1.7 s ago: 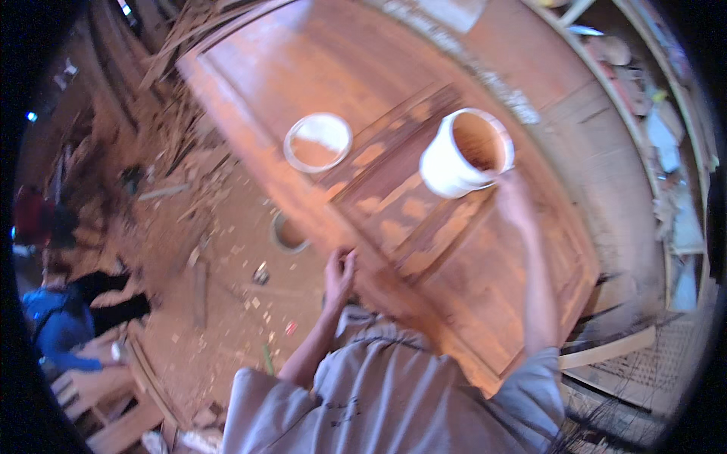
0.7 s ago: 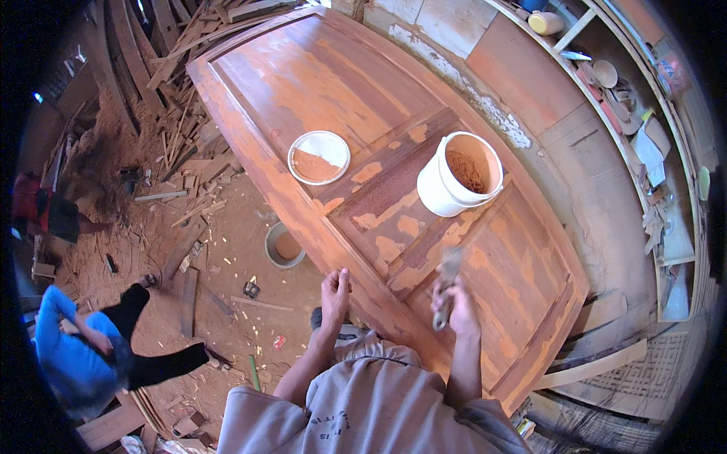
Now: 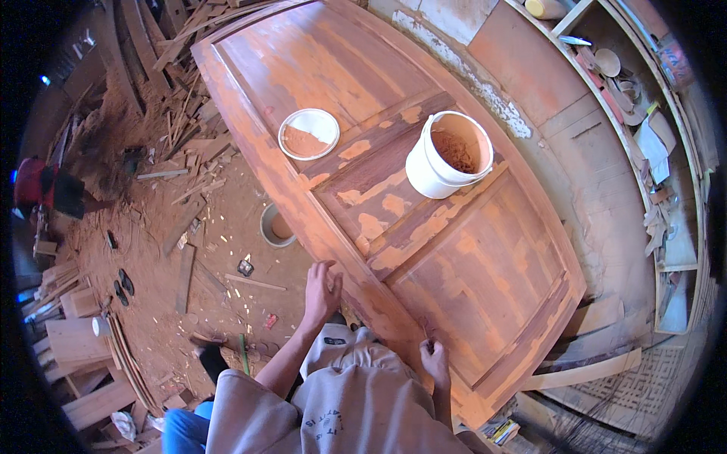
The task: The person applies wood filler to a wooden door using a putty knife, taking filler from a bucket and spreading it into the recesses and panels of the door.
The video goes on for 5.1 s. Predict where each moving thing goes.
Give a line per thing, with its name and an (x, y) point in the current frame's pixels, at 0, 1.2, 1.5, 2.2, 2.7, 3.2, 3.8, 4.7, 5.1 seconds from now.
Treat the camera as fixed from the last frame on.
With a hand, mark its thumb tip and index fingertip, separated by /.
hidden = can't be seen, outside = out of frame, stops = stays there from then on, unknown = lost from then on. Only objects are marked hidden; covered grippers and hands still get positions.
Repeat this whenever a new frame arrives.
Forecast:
metal putty knife: (428, 338) (376, 359) (364, 361) (390, 370) (420, 401) (418, 410) (424, 422) (444, 440) (453, 416)
left hand: (340, 276)/(333, 265) (355, 274)/(368, 259) (339, 235)/(345, 210) (339, 229)/(335, 197) (399, 252)/(403, 227) (392, 248)/(395, 225) (391, 245)/(394, 223) stops
right hand: (424, 344)/(425, 349) (370, 362)/(369, 360) (360, 361)/(356, 364) (380, 378)/(389, 377) (419, 403)/(413, 398) (415, 412)/(403, 413) (436, 424)/(429, 420) (454, 439)/(452, 438) (454, 417)/(451, 411)

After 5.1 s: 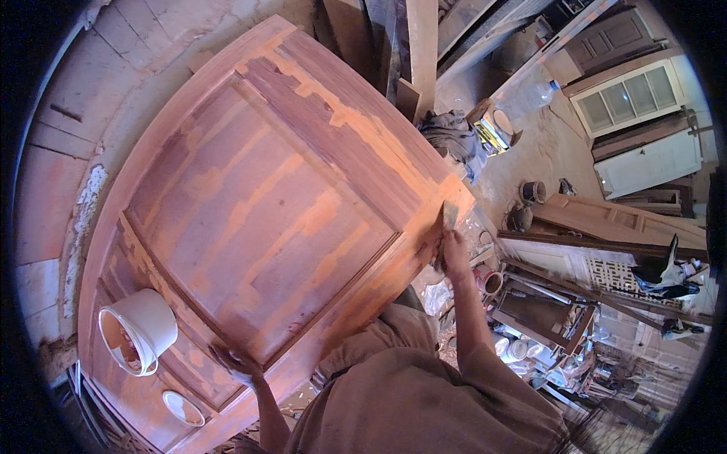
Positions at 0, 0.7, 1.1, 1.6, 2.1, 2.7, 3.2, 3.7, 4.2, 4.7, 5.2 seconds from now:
metal putty knife: (446, 230) (376, 195) (333, 222) (308, 241) (309, 268) (211, 345) (128, 347) (127, 330) (125, 331) (129, 338) (126, 341)
left hand: (230, 350)/(213, 345) (234, 349)/(217, 347) (239, 349)/(220, 345) (243, 343)/(220, 342) (245, 335)/(219, 337) (243, 345)/(215, 343) (221, 398)/(203, 400) (221, 397)/(204, 398) (219, 396)/(203, 398) stops
right hand: (449, 230)/(438, 233) (378, 205)/(385, 197) (334, 233)/(336, 220) (314, 249)/(313, 238) (314, 278)/(307, 264) (219, 355)/(199, 337) (139, 355)/(125, 346) (136, 337)/(133, 333) (136, 338)/(134, 335) (134, 338)/(132, 335) (131, 343)/(132, 336)

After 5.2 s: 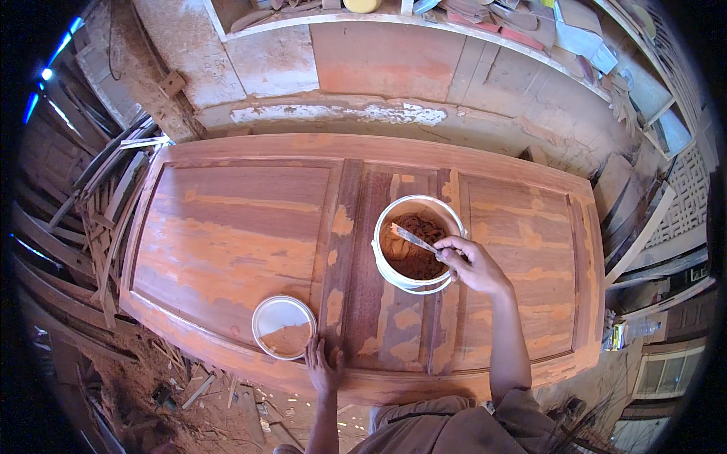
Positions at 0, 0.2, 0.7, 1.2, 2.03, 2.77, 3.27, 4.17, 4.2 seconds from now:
metal putty knife: (423, 244) (432, 250) (428, 256) (443, 250) (458, 180) (463, 179) (460, 187) stops
right hand: (442, 254)/(437, 250) (444, 270)/(442, 253) (435, 276)/(444, 263) (449, 269)/(451, 254) (457, 190)/(457, 181) (465, 178)/(464, 181) (460, 184)/(457, 183) (455, 194)/(453, 189) (456, 189)/(454, 184)

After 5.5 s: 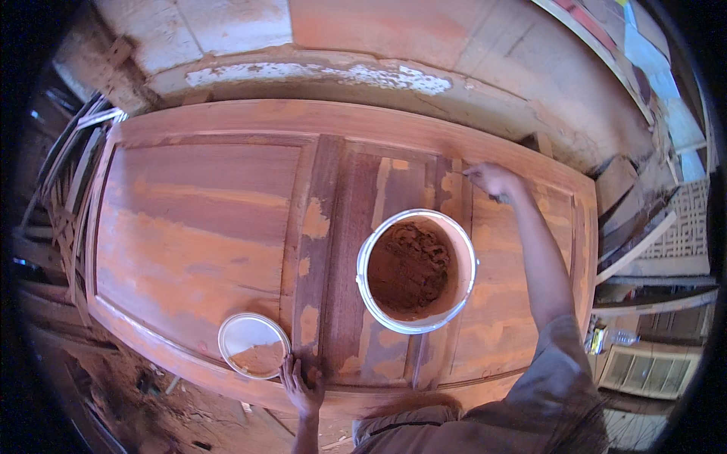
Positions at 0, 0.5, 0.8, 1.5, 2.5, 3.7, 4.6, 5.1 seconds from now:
metal putty knife: (473, 176) (477, 163) (450, 178) (474, 185) (462, 172) (349, 181) (408, 281) (402, 275)
right hand: (471, 182)/(464, 177) (465, 156)/(462, 159) (451, 172)/(448, 165) (462, 174)/(465, 181) (452, 144)/(450, 137) (339, 188)/(359, 173) (412, 288)/(411, 276) (411, 279)/(407, 274)

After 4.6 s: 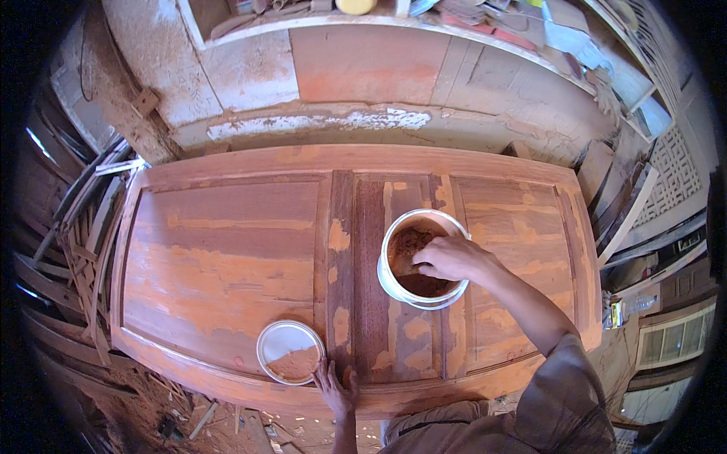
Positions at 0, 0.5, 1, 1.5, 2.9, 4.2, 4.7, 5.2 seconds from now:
metal putty knife: (418, 266) (413, 265) (449, 251) (432, 243) (452, 237) (364, 265) (363, 199) (350, 193)
white bucket of wood filler: (424, 259) (424, 259) (424, 259) (424, 259) (417, 271) (264, 277) (260, 287) (260, 287)
left hand: (352, 373)/(332, 363) (352, 372)/(332, 363) (356, 368)/(335, 358) (349, 366)/(326, 360) (401, 277)/(379, 267) (225, 275)/(228, 283) (244, 397)/(237, 398) unknown
right hand: (422, 269)/(420, 262) (421, 266)/(417, 265) (443, 248)/(443, 258) (431, 247)/(430, 242) (463, 245)/(458, 240) (359, 260)/(349, 244) (363, 207)/(354, 194) (357, 196)/(345, 186)

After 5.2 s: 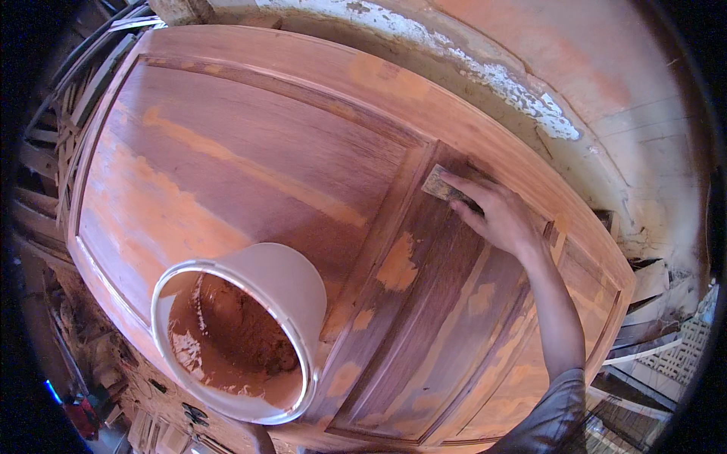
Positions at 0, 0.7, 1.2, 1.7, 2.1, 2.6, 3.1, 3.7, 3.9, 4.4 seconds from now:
metal putty knife: (452, 192) (460, 175) (465, 163) (462, 160) (473, 156) (447, 218) (463, 156) (488, 152) (468, 153) (449, 169)
right hand: (460, 205)/(450, 176) (465, 186)/(453, 161) (469, 176)/(456, 150) (466, 171)/(457, 147) (466, 148)/(459, 131) (444, 213)/(437, 190) (469, 164)/(462, 138) (482, 157)/(477, 134) (456, 139)/(452, 123) (451, 169)/(440, 155)

